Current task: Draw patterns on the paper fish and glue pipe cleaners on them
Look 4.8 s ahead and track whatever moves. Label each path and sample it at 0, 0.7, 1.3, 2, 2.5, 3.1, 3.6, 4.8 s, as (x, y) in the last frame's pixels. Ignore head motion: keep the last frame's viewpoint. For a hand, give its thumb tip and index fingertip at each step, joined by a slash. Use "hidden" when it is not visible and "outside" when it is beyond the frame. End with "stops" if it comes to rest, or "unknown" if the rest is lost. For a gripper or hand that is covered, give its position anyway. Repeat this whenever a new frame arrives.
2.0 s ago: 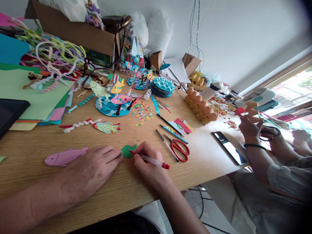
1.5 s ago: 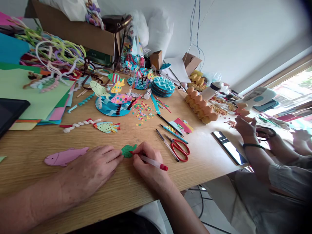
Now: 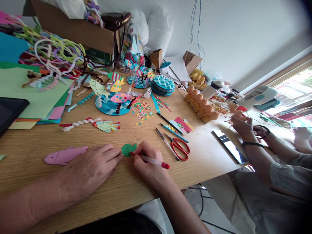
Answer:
red marker pen: (150, 160) (152, 160) (151, 159) (156, 154) (151, 156) stops
right hand: (137, 157)/(135, 157) (138, 157)/(136, 158) (138, 157)/(136, 157) (142, 152)/(141, 153) (138, 155)/(137, 154) (137, 155)/(135, 156) (137, 156)/(135, 156) (139, 156)/(138, 156)

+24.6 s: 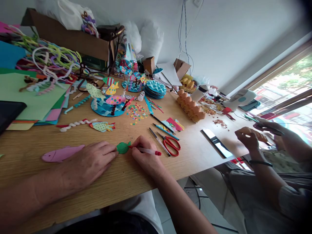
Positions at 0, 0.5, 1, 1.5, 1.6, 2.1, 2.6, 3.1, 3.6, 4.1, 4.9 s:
red marker pen: (145, 150) (145, 149) (145, 150) (150, 149) (152, 149) (150, 153) (137, 142) (133, 140) (133, 141) (135, 142) (137, 143)
left hand: (107, 158)/(118, 159) (106, 157)/(116, 159) (105, 158)/(115, 159) (107, 157)/(117, 159) (108, 156)/(117, 158) (109, 149)/(116, 150) (103, 148)/(108, 149) (105, 156)/(110, 154) (109, 149)/(117, 143) (115, 145)/(121, 144) (123, 145)/(123, 138)
right hand: (134, 150)/(132, 149) (134, 149)/(133, 149) (135, 150)/(134, 150) (139, 147)/(138, 148) (140, 145)/(139, 146) (138, 146)/(134, 142) (133, 144)/(125, 138) (132, 144)/(122, 138) (132, 144)/(122, 139) (131, 145)/(125, 140) (131, 147)/(127, 140)

